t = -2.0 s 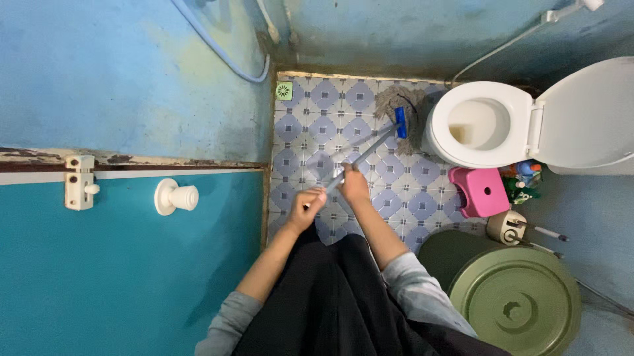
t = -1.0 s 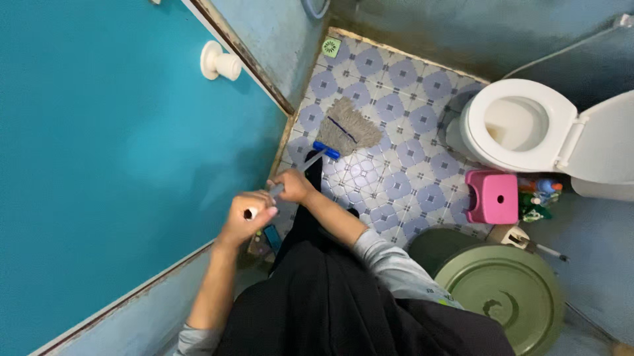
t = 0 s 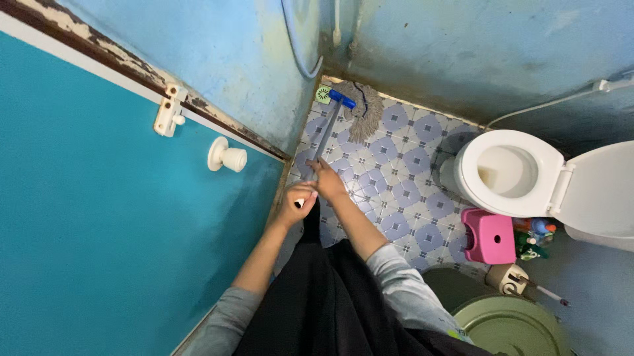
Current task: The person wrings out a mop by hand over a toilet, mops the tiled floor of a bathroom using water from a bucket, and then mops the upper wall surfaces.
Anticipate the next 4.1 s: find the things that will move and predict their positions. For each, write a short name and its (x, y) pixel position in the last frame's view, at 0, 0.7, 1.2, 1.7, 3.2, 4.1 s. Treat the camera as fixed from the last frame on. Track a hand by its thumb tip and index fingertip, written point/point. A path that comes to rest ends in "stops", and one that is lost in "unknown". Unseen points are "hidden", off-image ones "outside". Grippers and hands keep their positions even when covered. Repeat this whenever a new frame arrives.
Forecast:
string mop with grey handle and blue clamp: (341, 100) (319, 233) (320, 196) (338, 97) (422, 159) (439, 190)
left hand: (315, 194)/(311, 198) (276, 268)/(278, 281) (291, 281)/(280, 288) (319, 211)/(312, 214) (376, 247)/(358, 244) (416, 149)/(397, 159)
right hand: (309, 184)/(309, 163) (275, 259)/(276, 248) (277, 238)/(285, 238) (304, 173)/(309, 175) (362, 191)/(363, 198) (387, 162)/(390, 158)

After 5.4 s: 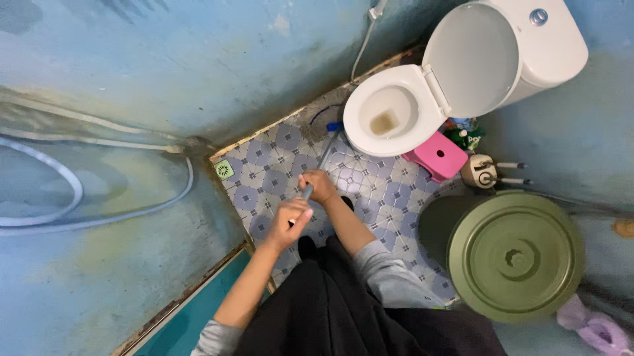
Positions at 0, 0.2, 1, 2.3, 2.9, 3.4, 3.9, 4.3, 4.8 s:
string mop with grey handle and blue clamp: (335, 128) (336, 137) (379, 196) (383, 236) (282, 182) (280, 181) (291, 177) stops
left hand: (310, 211)/(296, 222) (298, 217)/(286, 231) (361, 319)/(340, 313) (330, 340)/outside (180, 271)/(170, 271) (124, 234)/(114, 235) (170, 220)/(169, 221) (317, 206)/(318, 201) (467, 249)/(466, 249)
right hand: (298, 177)/(306, 184) (291, 188)/(299, 193) (350, 243)/(350, 251) (328, 289)/(329, 290) (216, 228)/(218, 223) (232, 244)/(224, 233) (357, 246)/(358, 236) (427, 276)/(428, 269) (481, 302)/(480, 297)

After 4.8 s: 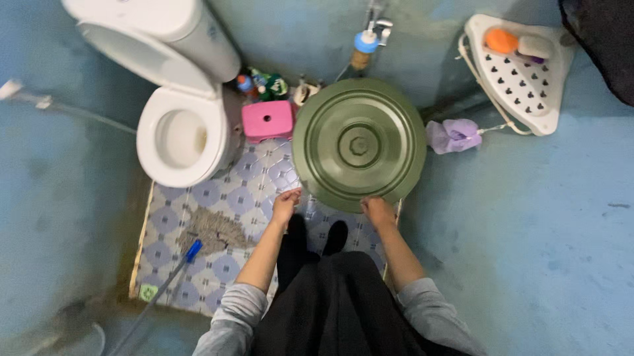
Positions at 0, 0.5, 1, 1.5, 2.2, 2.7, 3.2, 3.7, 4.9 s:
round dark green bucket lid: (359, 145) (358, 145) (360, 145) (379, 141) (447, 144) (438, 161) (427, 163) (424, 169) (436, 175)
left hand: (300, 187)/(303, 185) (308, 172)/(305, 171) (309, 176)/(307, 176) (322, 162)/(320, 157) (355, 188)/(355, 184) (364, 198)/(367, 192) (362, 189)/(364, 183) (359, 188)/(362, 186) (342, 202)/(344, 198)
right hand: (363, 206)/(362, 202) (360, 214)/(358, 198) (348, 215)/(351, 197) (375, 202)/(376, 187) (457, 199)/(463, 186) (447, 186)/(450, 179) (433, 182)/(433, 178) (428, 183)/(438, 179) (401, 156)/(401, 158)

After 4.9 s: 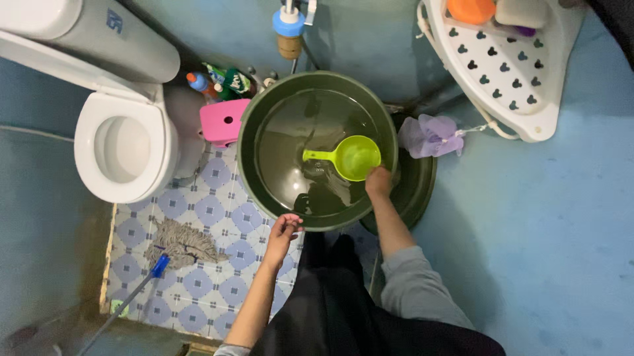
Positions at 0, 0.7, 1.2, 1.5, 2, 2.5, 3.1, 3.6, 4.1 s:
lime green plastic water dipper: (356, 158) (209, 199) outside outside outside outside outside outside outside
left hand: (294, 223)/(297, 218) (179, 239)/(190, 247) (19, 262)/(37, 256) outside outside outside outside outside/(15, 136) outside
right hand: (370, 163)/(372, 165) (248, 175)/(251, 174) (38, 158)/(58, 157) (51, 144)/(56, 149) (17, 112)/(26, 122) outside/(9, 105) outside outside outside

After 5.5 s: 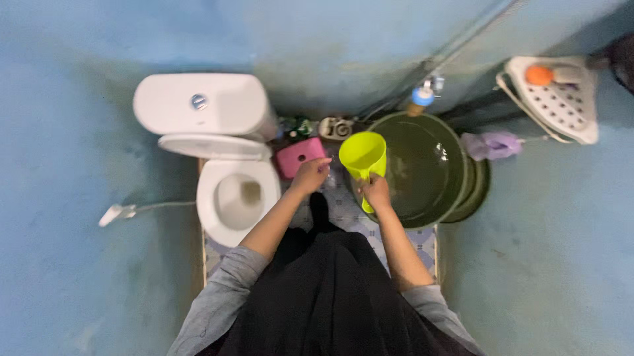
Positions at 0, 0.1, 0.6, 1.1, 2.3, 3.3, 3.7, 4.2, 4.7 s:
string mop with grey handle and blue clamp: (254, 303) (254, 303) (254, 303) (254, 303) (254, 303) (254, 309) (249, 331) (238, 303) (230, 268)
lime green plastic water dipper: (364, 157) (377, 167) (410, 172) stops
left hand: (328, 169)/(330, 158) (344, 172)/(345, 161) (287, 149)/(286, 133) (210, 170)/(202, 158) (215, 276)/(202, 269) outside outside outside outside
right hand: (359, 180)/(360, 180) (372, 183)/(377, 180) (309, 125)/(305, 114) (220, 113)/(203, 101) (211, 236)/(191, 238) outside outside outside outside

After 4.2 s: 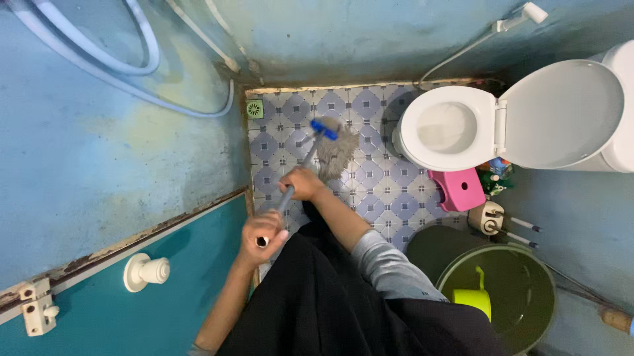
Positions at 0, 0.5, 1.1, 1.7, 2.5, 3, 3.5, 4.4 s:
string mop with grey handle and blue clamp: (323, 130) (360, 124) (375, 153) (356, 218) (407, 217) (373, 285) (425, 247) (421, 270)
left hand: (286, 231)/(270, 242) (292, 247)/(297, 258) (314, 294)/(313, 304) (260, 320)/(257, 339) (326, 329)/(316, 334) outside outside outside
right hand: (280, 187)/(291, 190) (305, 204)/(312, 199) (327, 236)/(326, 234) (285, 280)/(289, 275) (336, 278)/(337, 279) (334, 304)/(337, 312) (359, 296)/(361, 301) (376, 301)/(374, 309)

